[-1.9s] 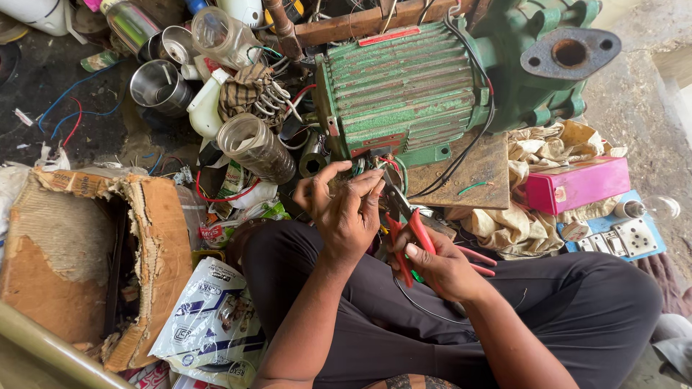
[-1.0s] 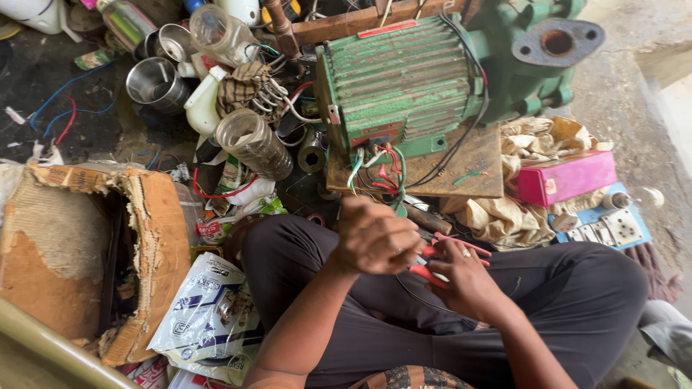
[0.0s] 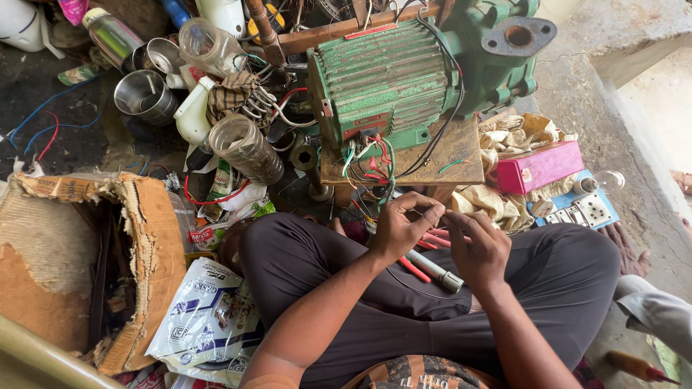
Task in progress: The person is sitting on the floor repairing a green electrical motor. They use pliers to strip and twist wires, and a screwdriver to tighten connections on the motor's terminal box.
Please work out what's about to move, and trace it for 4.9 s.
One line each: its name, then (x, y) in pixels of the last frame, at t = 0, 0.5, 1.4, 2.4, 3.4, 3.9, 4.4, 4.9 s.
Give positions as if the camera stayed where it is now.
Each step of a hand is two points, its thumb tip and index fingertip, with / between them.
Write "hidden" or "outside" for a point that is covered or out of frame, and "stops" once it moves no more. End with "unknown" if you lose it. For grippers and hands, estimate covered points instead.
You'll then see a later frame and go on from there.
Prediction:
pink-handled combination pliers: (434, 237) (434, 237) (434, 237) (434, 237) (387, 205) (384, 201) (430, 251) (416, 276)
left hand: (440, 211)/(439, 208) (372, 161)/(345, 143) (366, 142)/(327, 118) (374, 142)/(317, 125) (355, 149)/(345, 134) (356, 147)/(349, 137) (377, 152)/(350, 132) (379, 144)/(363, 139)
right hand: (450, 220)/(450, 215) (464, 154)/(468, 143) (388, 180)/(378, 137) (444, 247)/(445, 237) (393, 214)/(376, 206) (396, 206)/(372, 199) (430, 282)/(422, 262) (428, 296)/(411, 273)

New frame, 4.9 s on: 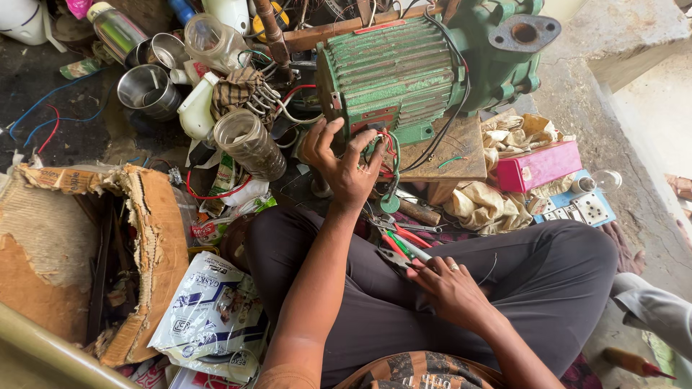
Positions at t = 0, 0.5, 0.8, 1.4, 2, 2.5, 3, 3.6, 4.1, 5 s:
pink-handled combination pliers: (416, 271) (407, 245) stops
left hand: (384, 139)/(370, 133) (379, 141)/(368, 134) (377, 143)/(365, 134) (372, 151)/(369, 146) (375, 149)/(338, 132) (376, 145)/(332, 123) (375, 139)/(325, 119) (379, 140)/(323, 118) (383, 141)/(323, 118) (363, 148)/(314, 121)
right hand: (428, 291)/(411, 268) (442, 159)/(441, 155) (439, 156)/(443, 153) (437, 165)/(445, 155) (380, 151)/(386, 146) (383, 146)/(384, 141) (381, 148)/(380, 137) (418, 175)/(421, 167) (435, 158)/(438, 152) (380, 147)/(383, 140)

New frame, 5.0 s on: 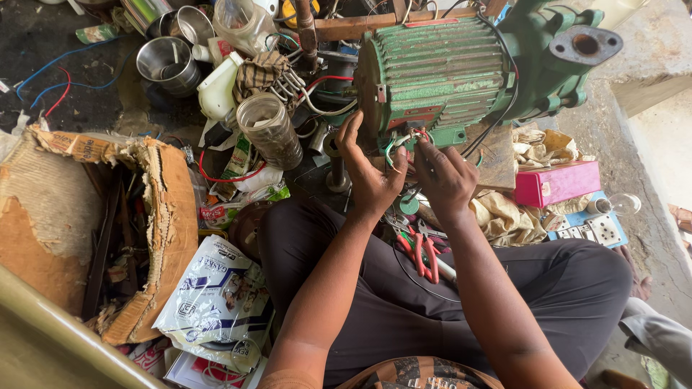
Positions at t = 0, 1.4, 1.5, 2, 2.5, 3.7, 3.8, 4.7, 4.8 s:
left hand: (403, 148)/(356, 114) (401, 148)/(359, 114) (401, 148)/(359, 114) (401, 147)/(359, 114) (398, 150)/(360, 115) (399, 149)/(357, 115) (398, 148)/(356, 114) (419, 144)/(379, 122) (424, 149)/(378, 124)
right hand: (417, 148)/(422, 142) (417, 146)/(424, 143) (417, 145)/(423, 143) (417, 145)/(423, 143) (416, 146)/(422, 144) (419, 155)/(419, 144) (420, 156)/(419, 141) (462, 223)/(461, 217) (445, 262)/(452, 257)

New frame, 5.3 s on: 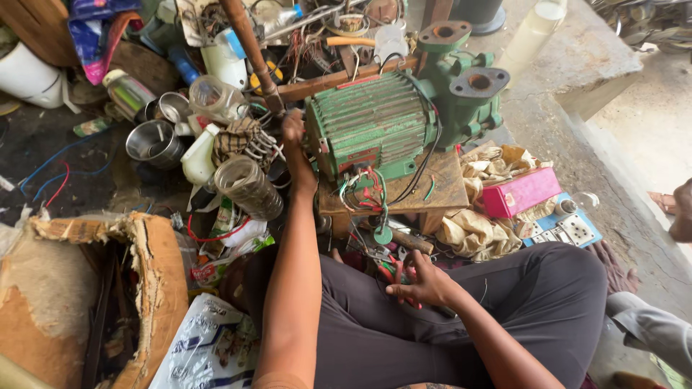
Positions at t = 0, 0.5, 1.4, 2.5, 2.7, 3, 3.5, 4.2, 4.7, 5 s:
pink-handled combination pliers: (407, 277) (421, 286) (417, 290) (406, 225) (411, 232) (412, 232) (409, 233) (410, 232) (413, 232) (408, 235)
left hand: (284, 130)/(291, 106) (277, 137)/(305, 113) (295, 135)/(307, 118) (295, 155)/(293, 139) (332, 204)/(311, 191) (412, 273)/(404, 248) (413, 230)/(421, 223) (426, 229)/(440, 232) (421, 243)/(436, 228) (422, 235)/(434, 239)
right hand: (389, 293)/(407, 261) (437, 309)/(418, 283) (439, 334)/(415, 295) (422, 267)/(412, 234) (437, 258)/(414, 234) (442, 247)/(422, 224) (429, 269)/(432, 247) (430, 277)/(457, 248) (463, 263)/(445, 272) (459, 258)/(443, 252)

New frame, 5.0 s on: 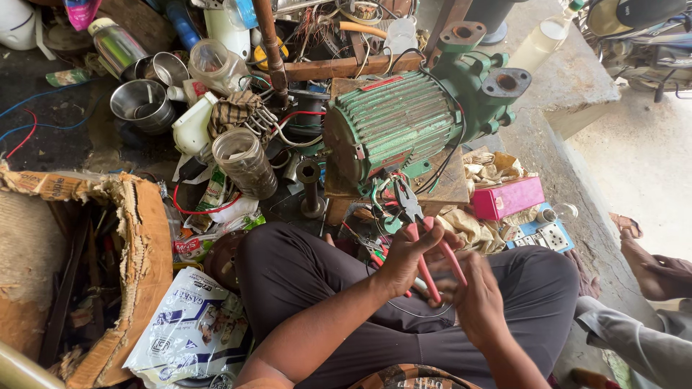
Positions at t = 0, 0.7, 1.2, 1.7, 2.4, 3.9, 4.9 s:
pink-handled combination pliers: (422, 228) (423, 222) (422, 223) (422, 222) (419, 225) (436, 222) (431, 213)
left hand: (438, 229)/(446, 235) (432, 224)/(442, 224) (428, 227)/(446, 227) (430, 229)/(445, 229) (427, 227)/(443, 230) (401, 223)/(393, 184) (384, 213)/(401, 183)
right hand: (467, 255)/(448, 249) (468, 258)/(450, 250) (472, 250)/(439, 261) (459, 259)/(440, 257) (454, 253)/(435, 251) (444, 253)/(442, 223) (449, 253)/(437, 213)

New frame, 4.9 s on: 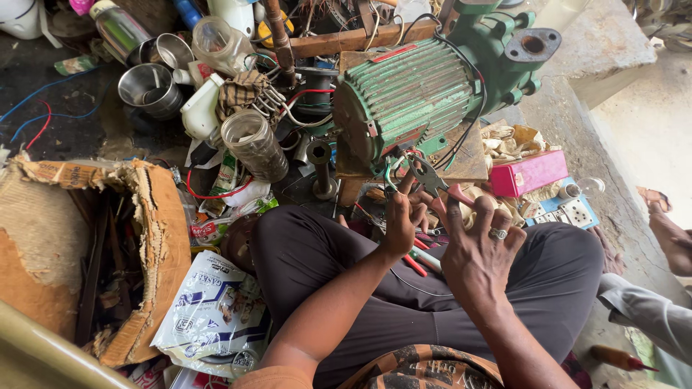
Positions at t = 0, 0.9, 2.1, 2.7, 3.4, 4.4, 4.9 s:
pink-handled combination pliers: (446, 196) (436, 213) (431, 213) (435, 212) stops
left hand: (396, 196)/(414, 164) (422, 197)/(419, 165) (455, 214)/(436, 206) (464, 229)/(451, 200) (457, 225)/(462, 207) (435, 217)/(463, 213) (444, 210)/(456, 207)
right hand: (464, 236)/(451, 195) (470, 229)/(432, 220) (463, 247)/(451, 258) (476, 235)/(455, 225) (488, 233)/(456, 218) (436, 272)/(481, 234) (480, 228)/(447, 231)

